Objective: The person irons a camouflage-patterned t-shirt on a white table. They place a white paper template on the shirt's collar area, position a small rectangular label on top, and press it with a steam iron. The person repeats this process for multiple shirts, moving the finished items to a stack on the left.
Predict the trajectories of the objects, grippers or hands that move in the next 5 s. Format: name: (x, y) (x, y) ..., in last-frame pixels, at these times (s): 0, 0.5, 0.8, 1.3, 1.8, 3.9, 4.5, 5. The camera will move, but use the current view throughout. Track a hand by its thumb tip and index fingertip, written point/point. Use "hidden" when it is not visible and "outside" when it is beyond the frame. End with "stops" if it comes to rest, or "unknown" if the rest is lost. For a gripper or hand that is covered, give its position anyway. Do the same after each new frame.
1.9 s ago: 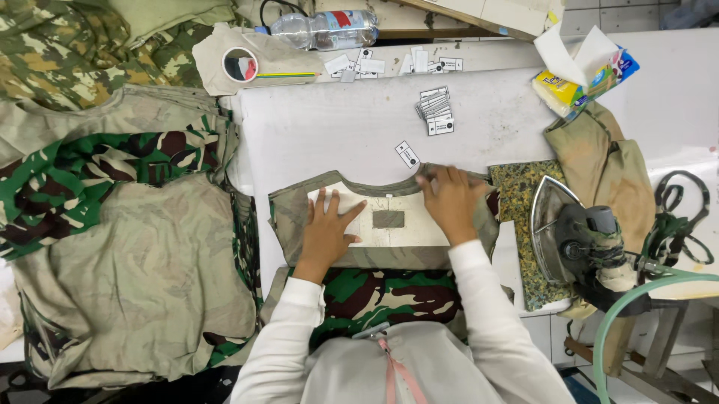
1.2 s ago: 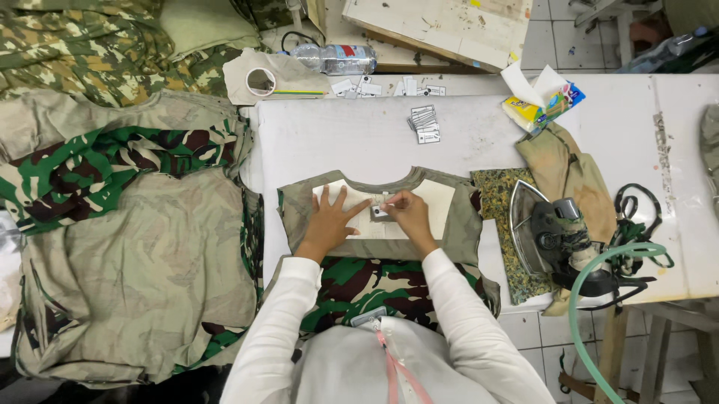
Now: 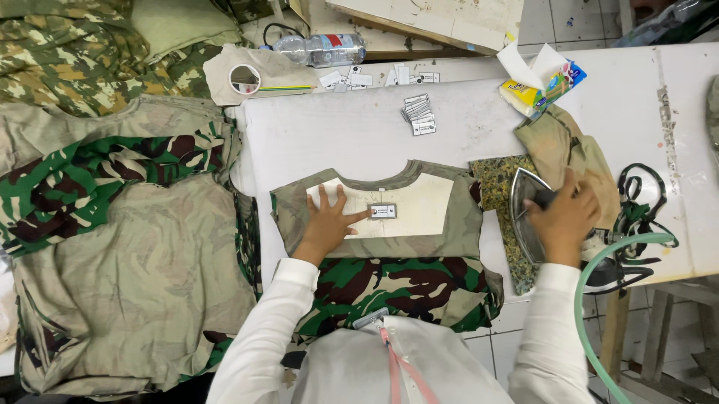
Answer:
white paper template: (381, 209) (381, 209) (381, 209) (381, 209) (363, 211) (199, 242) stops
steam iron: (557, 227) (465, 216) (418, 216) (418, 219) (411, 218) (551, 213) stops
camouflage shirt panel: (388, 288) (388, 288) (388, 288) (388, 288) (388, 288) (388, 288) (390, 290) (380, 212)
left hand: (355, 230)/(371, 207) (355, 231)/(370, 209) (354, 232)/(370, 211) (355, 233)/(368, 209) (332, 217)/(300, 199) unknown
right hand: (526, 201)/(570, 172) (464, 207)/(474, 184) (409, 218)/(408, 188) (402, 214)/(410, 197) (395, 198)/(406, 186) (453, 322)/(451, 310) (458, 311)/(458, 301) (448, 191)/(455, 177)

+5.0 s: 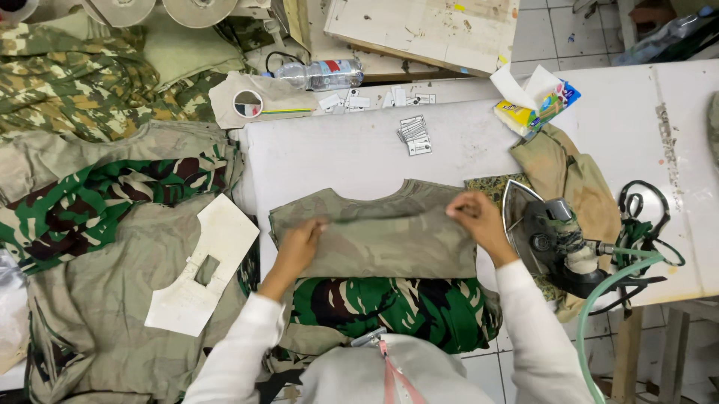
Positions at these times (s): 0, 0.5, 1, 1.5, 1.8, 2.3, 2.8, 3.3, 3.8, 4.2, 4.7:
white paper template: (203, 267) (203, 267) (203, 267) (206, 271) (205, 266) (327, 250) (374, 225) (377, 226) stops
left hand: (320, 232)/(328, 224) (326, 201)/(324, 188) (314, 221)/(314, 200) (173, 306)/(146, 333) (175, 300)/(140, 322) (255, 244)/(247, 225) (325, 217)/(308, 198) (353, 236)/(341, 212) (355, 242)/(348, 217) stops
right hand: (445, 218)/(453, 204) (427, 193)/(420, 179) (413, 215)/(425, 191) (403, 221)/(411, 193) (393, 238)/(392, 209) (428, 217)/(436, 195) (419, 226)/(428, 202) (418, 221)/(421, 206) stops

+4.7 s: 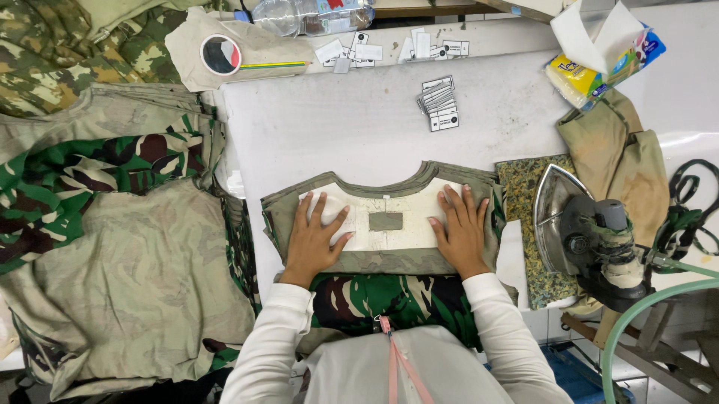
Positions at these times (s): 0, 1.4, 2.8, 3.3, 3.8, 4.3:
left hand: (353, 234)/(348, 209) (354, 238)/(350, 210) (355, 248)/(359, 215) stops
right hand: (430, 218)/(439, 194) (432, 217)/(441, 194) (430, 222)/(424, 205) (433, 204)/(433, 185) (410, 113)/(442, 76) (427, 131)/(468, 70)

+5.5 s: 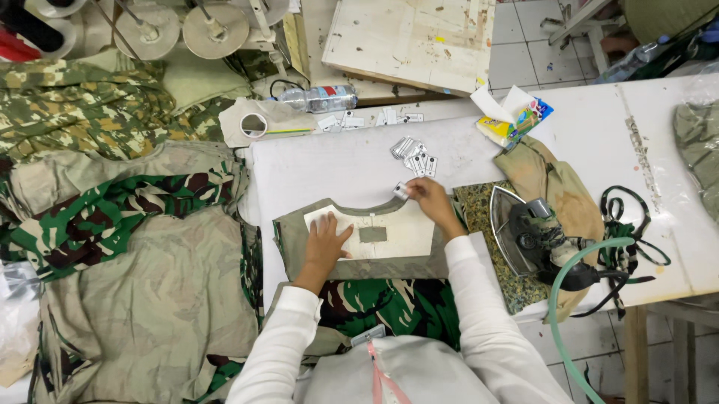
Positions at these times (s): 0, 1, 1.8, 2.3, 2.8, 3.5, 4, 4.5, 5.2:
white paper template: (372, 233) (372, 233) (372, 233) (372, 233) (372, 233) (372, 233) (372, 233) (372, 233) (358, 231)
steam iron: (534, 236) (534, 236) (534, 236) (534, 236) (534, 236) (423, 232) (404, 238) (403, 240) (389, 231)
small rectangular label: (403, 191) (381, 179) (373, 233) stops
small rectangular label: (401, 192) (372, 180) stops
left hand: (349, 255)/(351, 227) (348, 256)/(350, 227) (349, 255)/(363, 229) (350, 255)/(364, 233) (349, 256)/(362, 235) (349, 255)/(362, 235) (348, 255)/(361, 233) (349, 255)/(361, 233) (329, 236)/(309, 219)
right hand: (408, 190)/(408, 184) (377, 181)/(379, 176) (380, 233)/(384, 224) (378, 236)/(389, 223) (447, 206)/(469, 193) (433, 235)/(430, 204) (391, 230)/(404, 218) (387, 235)/(403, 225) (372, 214)/(387, 207)

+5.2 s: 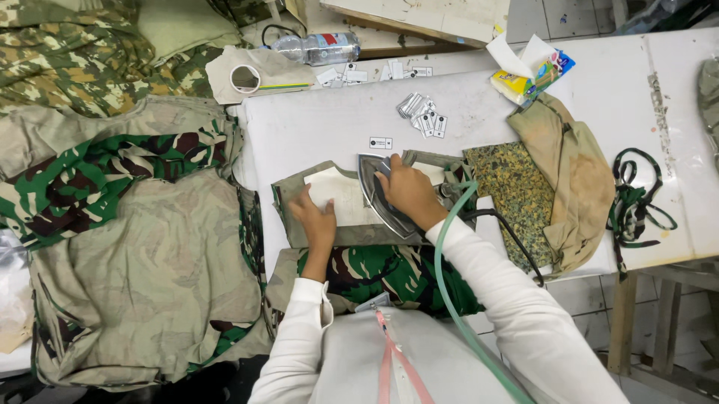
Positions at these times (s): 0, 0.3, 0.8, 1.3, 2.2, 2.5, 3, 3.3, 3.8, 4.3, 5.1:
white paper template: (362, 198) (373, 197) (221, 243) (202, 256) (202, 256) (202, 256) (202, 256) (202, 256) (203, 252) (200, 256) (287, 174)
steam iron: (395, 198) (435, 202) (411, 218) (487, 203) (544, 197) stops
camouflage shirt panel: (380, 275) (380, 275) (380, 275) (380, 275) (382, 280) (384, 242) (379, 210) stops
left hand: (332, 202)/(311, 184) (327, 207)/(297, 188) (194, 293)/(148, 309) (336, 306)/(331, 280) (320, 294)/(322, 296) (330, 238)/(322, 230) (335, 192)/(334, 175) (341, 199)/(346, 180) (186, 286)/(153, 308) (172, 295)/(145, 324) (236, 201)/(221, 214)
right hand: (380, 179)/(395, 172) (421, 185)/(439, 176) (392, 214)/(400, 196) (472, 177)/(490, 173) (452, 291)/(455, 295) (445, 244)/(454, 219) (436, 173)/(430, 160) (415, 190)/(413, 167) (384, 218)/(370, 200) (358, 263)/(342, 242) (344, 263)/(325, 245)

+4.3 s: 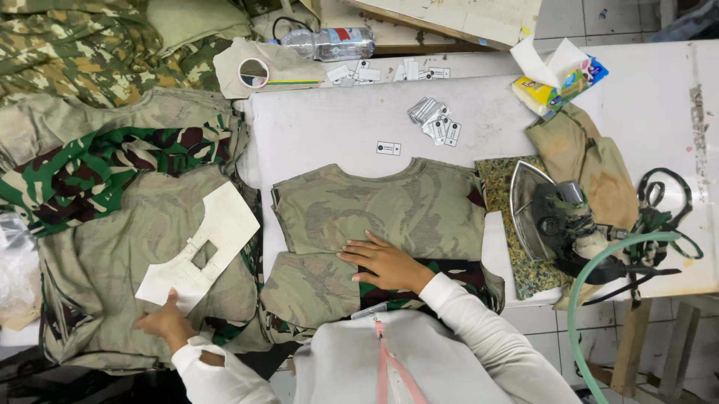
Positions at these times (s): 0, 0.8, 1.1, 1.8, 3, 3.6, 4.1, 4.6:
white paper template: (201, 251) (280, 192) (396, 197) (382, 208) stops
left hand: (171, 290)/(144, 316) (223, 222)/(206, 235) (340, 181)/(333, 169) (363, 222)/(351, 191) stops
right hand: (354, 278)/(339, 255) (340, 278)/(322, 258) (381, 273)/(368, 273) (414, 199)/(420, 176) stops

